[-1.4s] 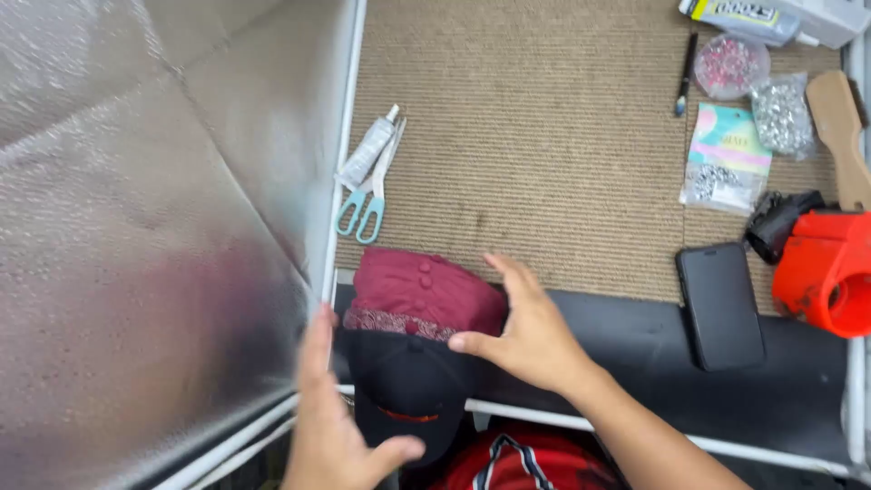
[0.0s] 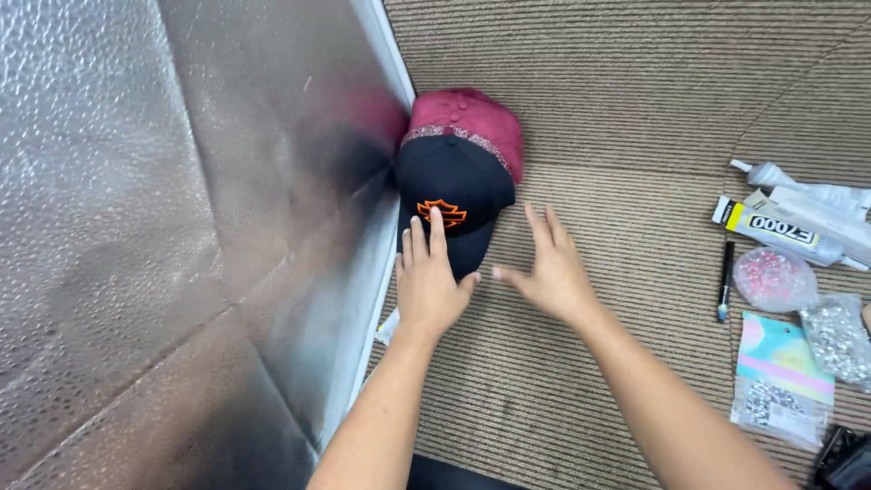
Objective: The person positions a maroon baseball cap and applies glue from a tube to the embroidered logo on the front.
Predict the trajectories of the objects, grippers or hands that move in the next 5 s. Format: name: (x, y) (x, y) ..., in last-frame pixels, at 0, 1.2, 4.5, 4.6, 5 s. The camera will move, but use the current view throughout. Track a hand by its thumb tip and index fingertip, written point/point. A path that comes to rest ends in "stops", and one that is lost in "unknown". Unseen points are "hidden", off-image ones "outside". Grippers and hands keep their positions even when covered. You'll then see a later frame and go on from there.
left hand: (478, 279)/(433, 208) (533, 299)/(513, 258) (576, 306)/(557, 248) (579, 308)/(556, 250) (590, 288)/(555, 242)
right hand: (493, 272)/(527, 204) (536, 337)/(571, 297) unknown

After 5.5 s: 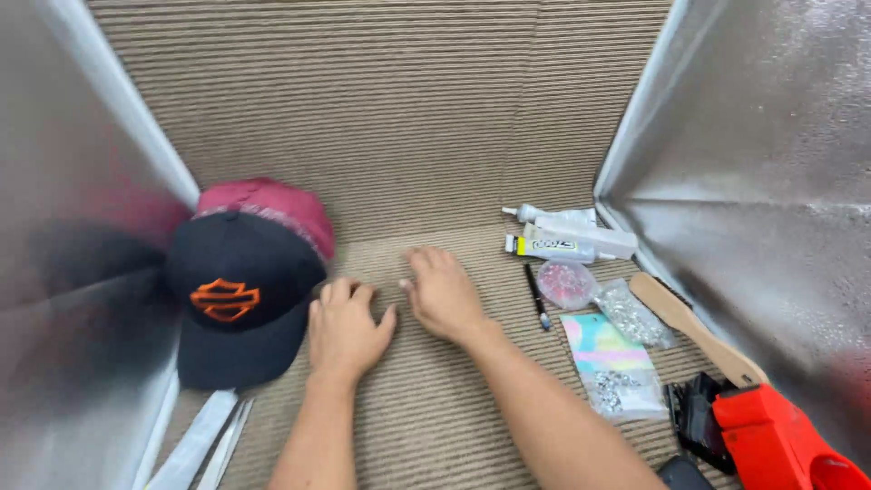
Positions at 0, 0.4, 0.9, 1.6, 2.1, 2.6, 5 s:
black cap with orange logo: (242, 295) (242, 295) (242, 295) (240, 273) (212, 269) (236, 279) (238, 261)
stack of maroon caps: (269, 210) (269, 210) (269, 210) (269, 210) (272, 202) (266, 205) (267, 168)
white glue tube: (193, 442) (193, 442) (193, 442) (194, 447) (221, 438) (203, 450) (203, 450)
left hand: (392, 310)/(375, 294) (401, 328)/(383, 289) (361, 304)/(348, 279) (303, 280)/(186, 256) (286, 270)/(133, 277) (304, 294)/(209, 246) (307, 275)/(314, 250)
right hand: (403, 285)/(403, 254) (400, 298)/(409, 273) (410, 315)/(408, 287) (410, 290)/(411, 277) (316, 224)/(320, 207) (290, 228)/(306, 203) (451, 110)/(460, 86)

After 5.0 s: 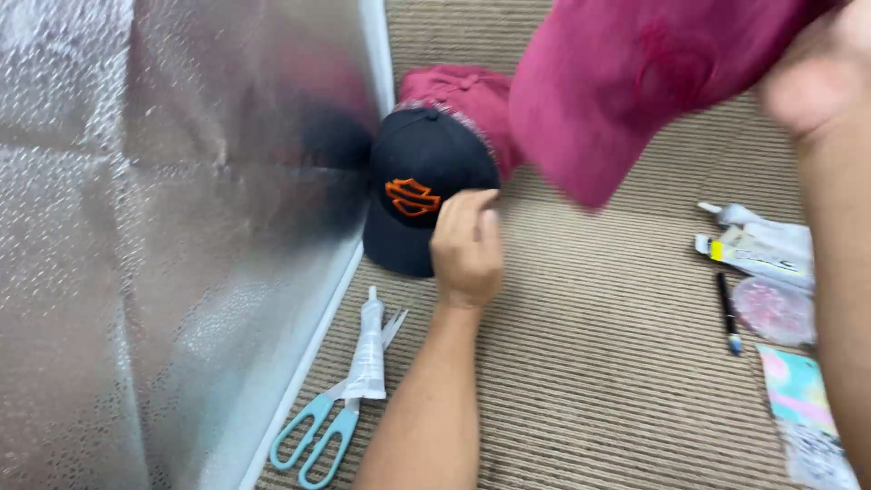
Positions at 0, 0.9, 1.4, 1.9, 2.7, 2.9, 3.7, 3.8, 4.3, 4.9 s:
maroon Hard Rock cap: (646, 75) (560, 309) (570, 308) (558, 310) (550, 302) (556, 301) (564, 301) (563, 299) (561, 300) (555, 299)
left hand: (488, 213)/(500, 191) (542, 239)/(539, 229) (548, 248)/(544, 220) (545, 250)/(540, 208) (546, 249)/(532, 201) (546, 248)/(530, 199) (556, 289)/(549, 215) (555, 294)/(551, 216) (561, 298)/(556, 207) (560, 299)/(558, 210)
right hand: (707, 64)/(734, 34) (610, 231)/(587, 226) (635, 218)/(623, 222) (630, 219)/(617, 229) (630, 221)/(617, 229) (628, 217)/(613, 223) stops

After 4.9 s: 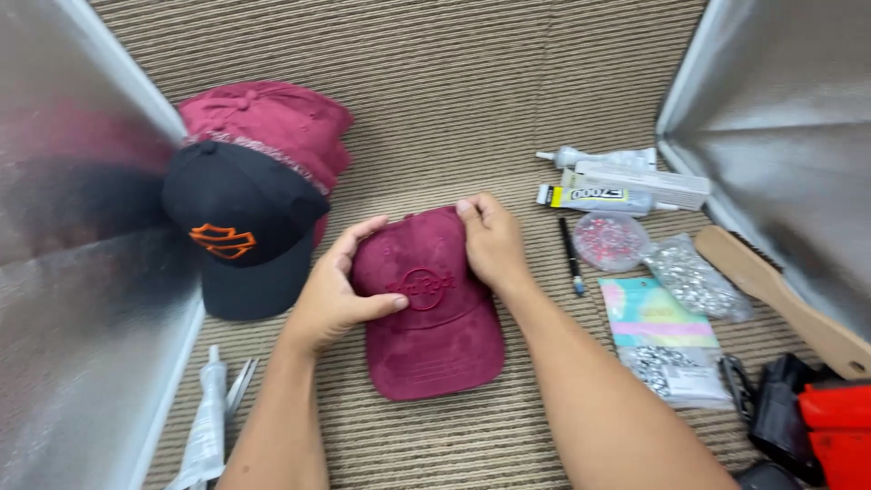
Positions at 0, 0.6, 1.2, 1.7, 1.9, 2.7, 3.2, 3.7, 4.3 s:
maroon Hard Rock cap: (426, 299) (425, 299) (420, 305) (407, 298) (399, 301) (397, 290) (381, 292) stops
round clear rhinestone container with hinged lid: (611, 240) (611, 240) (602, 242) (594, 243) (598, 238) (516, 299) (510, 296) (510, 291) (496, 271)
left hand: (408, 308)/(389, 220) (405, 298)/(384, 217) (367, 251)/(363, 216) (352, 247)/(346, 218) (341, 252)/(343, 226) (378, 234)/(362, 204) (519, 345)/(494, 274) (527, 345)/(484, 262) (486, 315)/(503, 256)
right hand: (464, 201)/(457, 212) (461, 202)/(453, 213) (534, 197)/(537, 195) (564, 251)/(620, 220) (566, 248)/(630, 209) (525, 287)/(519, 274) (519, 270)/(508, 267) (517, 258)/(508, 265) (520, 248)/(500, 241)

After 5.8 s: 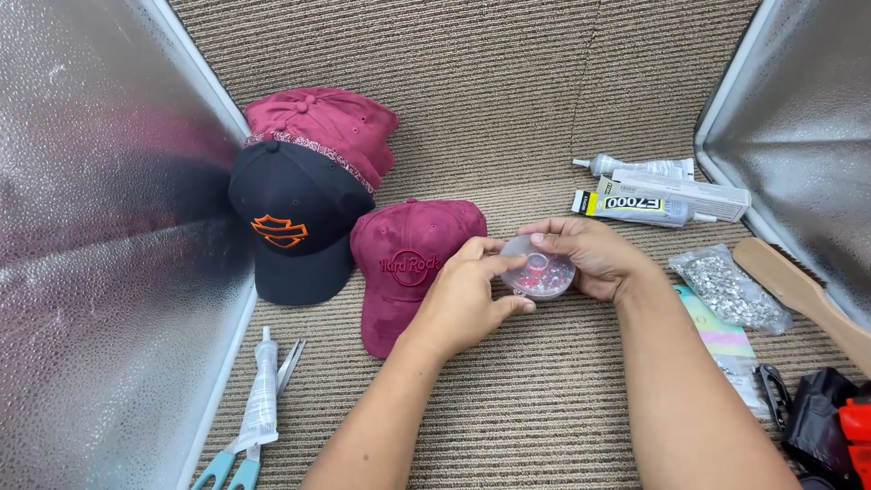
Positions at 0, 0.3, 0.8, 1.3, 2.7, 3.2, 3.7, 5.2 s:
left hand: (529, 307)/(523, 259) (530, 293)/(520, 258) (557, 286)/(508, 206) (555, 275)/(514, 222) (526, 270)/(531, 201) (491, 243)/(520, 197) (489, 197)/(508, 182) (334, 232)/(326, 225)
right hand: (531, 239)/(522, 234) (529, 238)/(515, 233) (566, 194)/(501, 214) (553, 210)/(511, 223) (538, 227)/(526, 224) (554, 238)/(538, 236) (555, 206)/(548, 213) (535, 202)/(540, 229)

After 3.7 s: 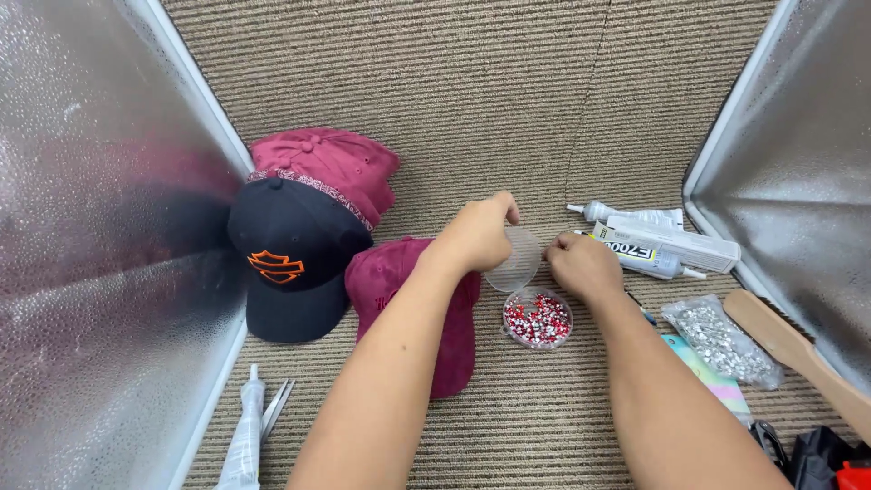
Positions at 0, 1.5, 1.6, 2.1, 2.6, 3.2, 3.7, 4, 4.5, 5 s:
maroon Hard Rock cap: (401, 302) (405, 315) (404, 312) (403, 312) (405, 312) (405, 311) (404, 321) stops
left hand: (495, 241)/(512, 227) (343, 271)/(334, 262) (351, 269)/(340, 259) (364, 268)/(347, 256) (365, 269)/(349, 257) (363, 268)/(351, 256) (325, 266)/(339, 259) (324, 269)/(339, 280) stops
right hand: (556, 250)/(549, 257) (538, 247)/(541, 273) (535, 251)/(537, 267) (545, 240)/(544, 250) (554, 234)/(552, 245) (556, 232)/(553, 243) (557, 235)/(556, 245) (554, 236)/(555, 246) (548, 240)/(547, 250) (547, 236)/(546, 248)

